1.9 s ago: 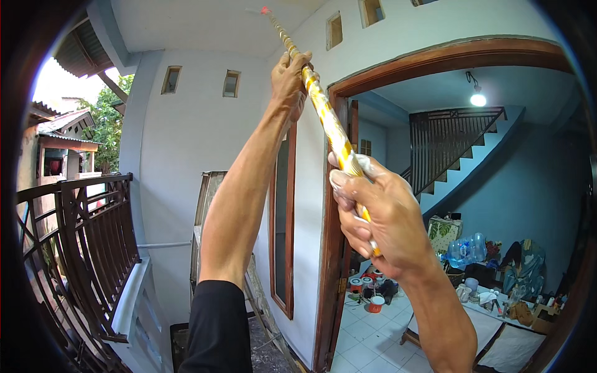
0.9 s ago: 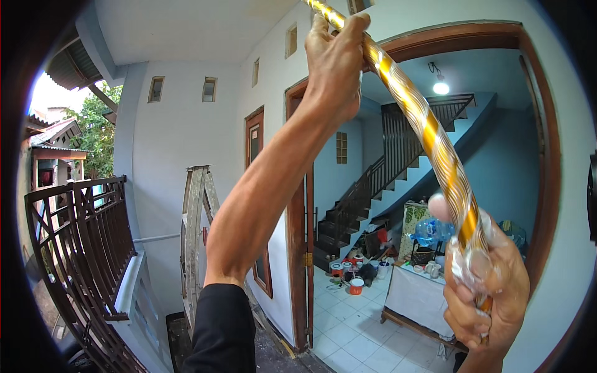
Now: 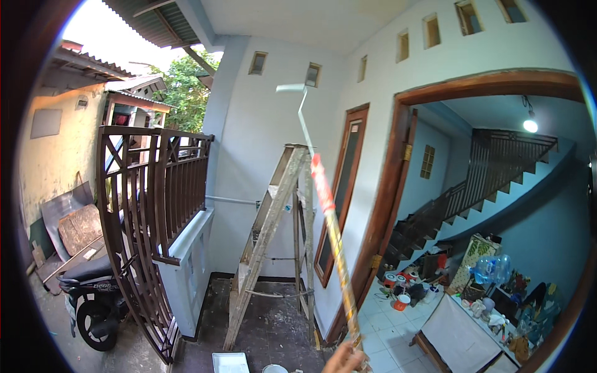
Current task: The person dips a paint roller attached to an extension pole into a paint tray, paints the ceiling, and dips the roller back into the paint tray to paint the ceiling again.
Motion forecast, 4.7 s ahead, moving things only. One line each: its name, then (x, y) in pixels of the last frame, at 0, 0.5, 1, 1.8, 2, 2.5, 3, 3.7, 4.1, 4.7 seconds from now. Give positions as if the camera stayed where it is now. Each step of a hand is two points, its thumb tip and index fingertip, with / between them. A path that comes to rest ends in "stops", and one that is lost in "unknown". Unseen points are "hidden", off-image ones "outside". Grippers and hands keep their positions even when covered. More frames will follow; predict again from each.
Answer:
paint roller on yellow extension pole: (332, 233) (254, 306) (251, 356) outside outside outside outside outside outside outside
left hand: (356, 346)/(355, 336) (277, 352)/(280, 346) outside outside outside outside outside outside outside outside

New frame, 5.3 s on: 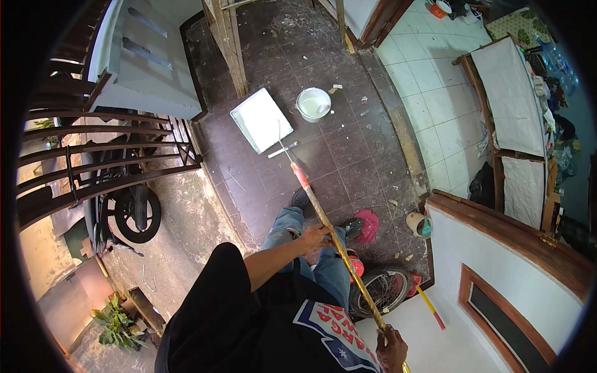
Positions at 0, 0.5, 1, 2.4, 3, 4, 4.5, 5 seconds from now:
paint roller on yellow extension pole: (337, 242) (317, 221) (315, 219) (336, 236) (343, 245) (327, 237) (336, 244) (328, 236)
left hand: (332, 225)/(333, 231) (304, 189)/(308, 193) (303, 188)/(306, 194) (329, 215)/(331, 220) (334, 225)/(337, 228) (316, 208)/(318, 212) (308, 199)/(316, 208) (298, 162)/(301, 172)
right hand: (381, 332)/(387, 326) (354, 300)/(362, 294) (353, 298)/(361, 293) (380, 323)/(387, 316) (390, 332)/(396, 326) (369, 318)/(376, 312) (381, 331)/(387, 326) (380, 336)/(389, 335)

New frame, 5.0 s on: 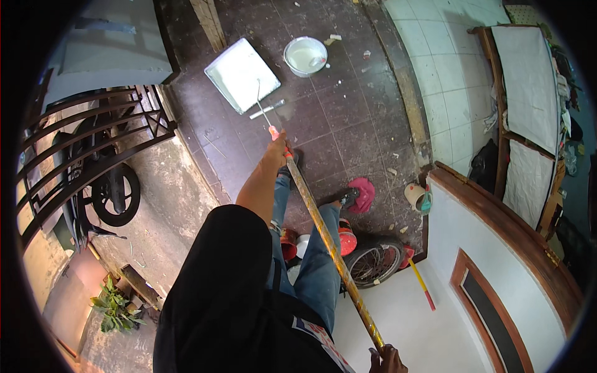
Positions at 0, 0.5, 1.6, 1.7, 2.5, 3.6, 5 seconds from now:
paint roller on yellow extension pole: (321, 228) (323, 220) (325, 205) (323, 202) (321, 202) (319, 200) hidden
right hand: (376, 349)/(385, 347) (388, 344)/(393, 346) (384, 325)/(391, 317) (381, 320)/(388, 311) (379, 321)/(386, 313) (397, 321)/(402, 316) unknown

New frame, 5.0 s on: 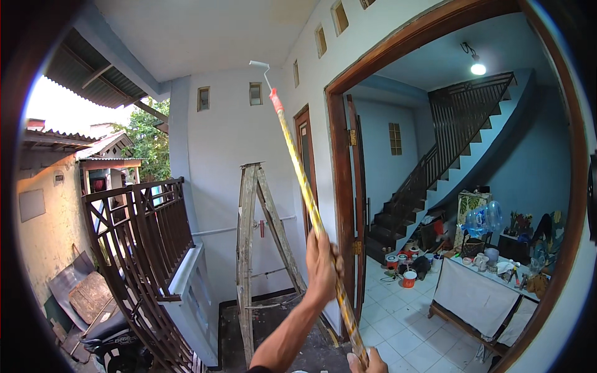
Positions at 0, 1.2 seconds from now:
paint roller on yellow extension pole: (311, 205) (329, 112)
left hand: (325, 232)/(331, 234) (321, 82)/(322, 89)
right hand: (354, 354)/(358, 350) (353, 153)/(352, 168)

